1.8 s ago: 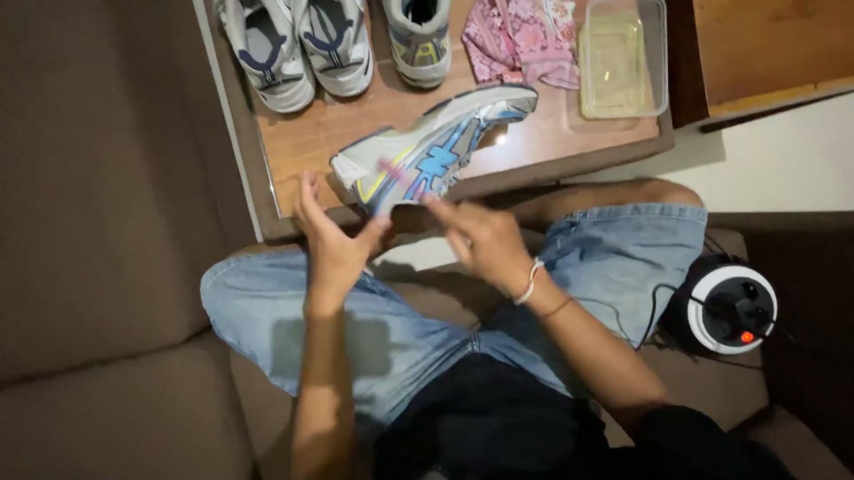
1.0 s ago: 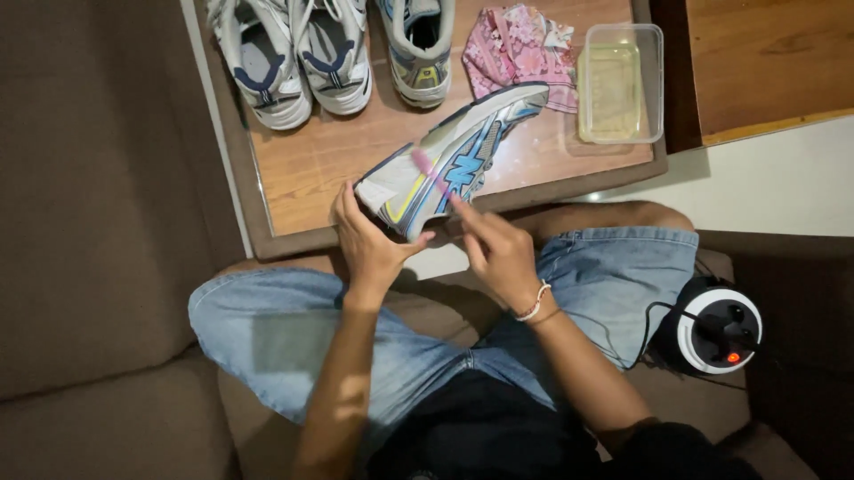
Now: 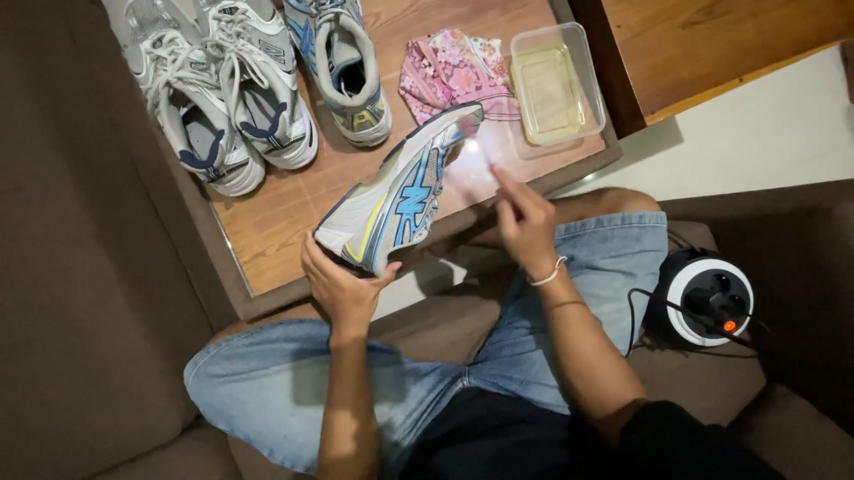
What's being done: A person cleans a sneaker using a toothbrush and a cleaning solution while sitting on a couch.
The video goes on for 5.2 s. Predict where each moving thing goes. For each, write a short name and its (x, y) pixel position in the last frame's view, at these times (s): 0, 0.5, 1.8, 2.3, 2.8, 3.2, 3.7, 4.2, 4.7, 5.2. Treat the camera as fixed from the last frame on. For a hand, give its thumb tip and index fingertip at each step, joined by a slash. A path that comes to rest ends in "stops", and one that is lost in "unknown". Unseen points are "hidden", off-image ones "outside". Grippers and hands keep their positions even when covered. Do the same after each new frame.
pink toothbrush: (486, 153) (470, 168) (443, 201) (569, 124) (577, 117) (410, 225) (434, 193) (408, 214) (379, 246) (390, 238)
right hand: (501, 195)/(492, 169) (485, 202)/(476, 188) (477, 224)/(465, 216) (574, 165)/(572, 130) (577, 160)/(579, 128) (458, 247)/(437, 234) (463, 234)/(446, 210) (438, 246)/(415, 227) (423, 272)/(399, 254) (420, 262)/(396, 245)

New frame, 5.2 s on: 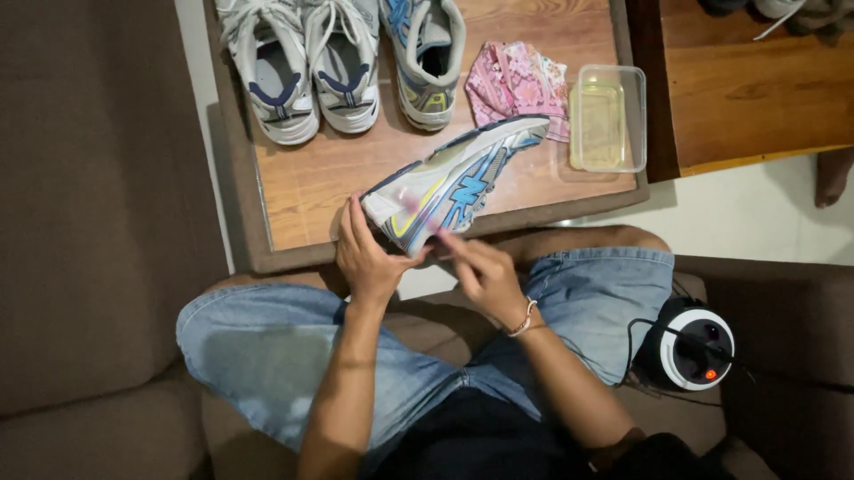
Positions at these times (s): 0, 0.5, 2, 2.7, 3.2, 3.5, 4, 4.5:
pink toothbrush: (432, 225) (481, 185) (528, 174) (485, 207) (480, 228) (476, 230) (501, 186) (623, 154)
right hand: (455, 255)/(439, 233) (501, 230)/(492, 205) (531, 214)/(527, 192) (507, 232)/(496, 217) (511, 249)/(496, 233) (506, 252)/(494, 236) (524, 220)/(515, 197) (616, 192)/(625, 163)

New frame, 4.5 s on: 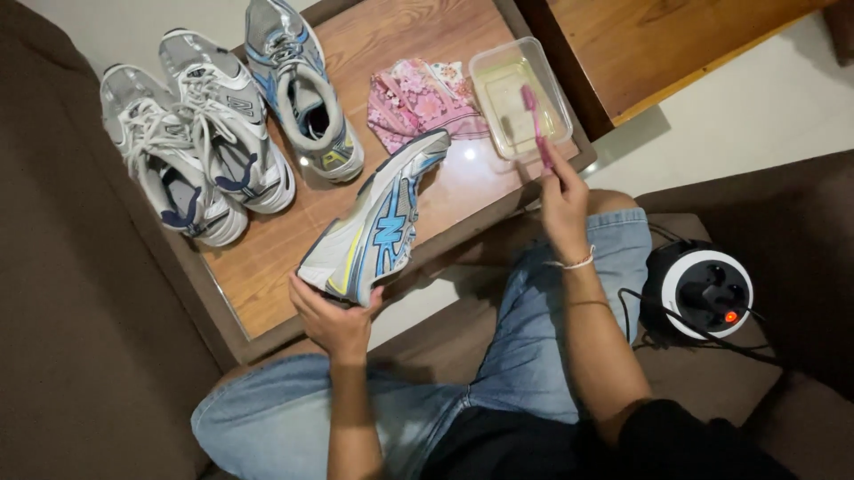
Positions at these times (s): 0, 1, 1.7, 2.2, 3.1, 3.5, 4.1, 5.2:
pink toothbrush: (539, 129) (432, 208) (384, 257) (384, 259) (394, 251) (462, 190) (541, 133) (420, 230)
right hand: (547, 169)/(545, 137) (462, 239)/(449, 228) (427, 287)/(403, 268) (425, 290)/(399, 267) (439, 283)/(412, 264) (488, 224)/(467, 199) (553, 164)/(547, 136) (458, 256)/(440, 243)

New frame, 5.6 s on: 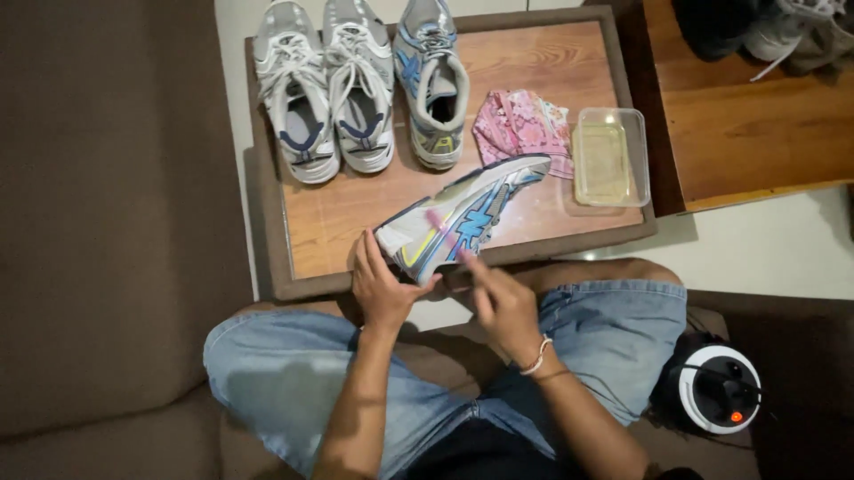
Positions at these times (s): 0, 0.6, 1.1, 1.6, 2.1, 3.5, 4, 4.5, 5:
pink toothbrush: (455, 241) (436, 260) (512, 232) (484, 244) (521, 216) (444, 250) (430, 253) (631, 164) (629, 183)
right hand: (478, 284)/(464, 258) (470, 298)/(452, 274) (524, 264)/(513, 244) (510, 276)/(494, 256) (533, 254)/(522, 232) (472, 279)/(458, 256) (459, 283)/(442, 260) (629, 200)/(633, 173) (625, 218)/(631, 189)

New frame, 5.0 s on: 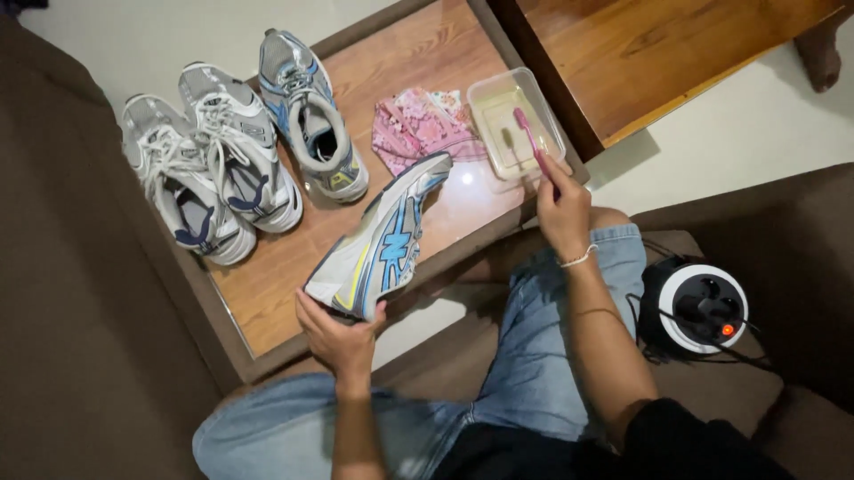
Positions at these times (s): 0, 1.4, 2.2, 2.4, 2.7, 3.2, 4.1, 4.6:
pink toothbrush: (535, 145) (433, 219) (459, 189) (430, 227) (438, 222) (450, 198) (444, 208) (439, 222)
right hand: (545, 180)/(539, 150) (468, 248)/(449, 232) (484, 220)/(467, 200) (468, 250)/(447, 235) (466, 250)/(458, 244) (477, 224)/(461, 210) (477, 233)/(462, 215) (470, 246)/(453, 234)

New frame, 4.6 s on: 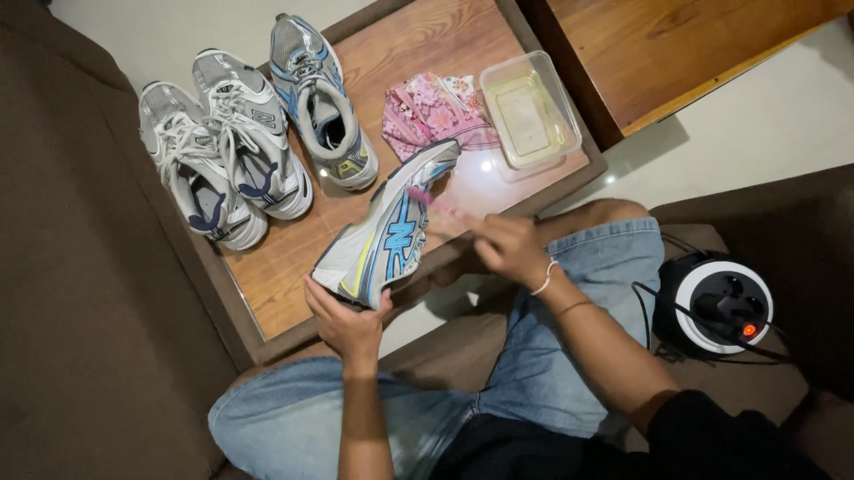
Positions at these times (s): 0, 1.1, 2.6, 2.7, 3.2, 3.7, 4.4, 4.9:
pink toothbrush: (447, 211) (439, 223) (443, 203) (433, 236) (446, 211) (439, 251) (436, 266) (547, 130)
right hand: (479, 236)/(461, 223) (473, 240)/(463, 242) (482, 229)/(460, 212) (476, 249)/(452, 242) (476, 230)/(462, 219) (475, 253)/(459, 246) (467, 267)/(450, 264) (558, 166)/(555, 138)

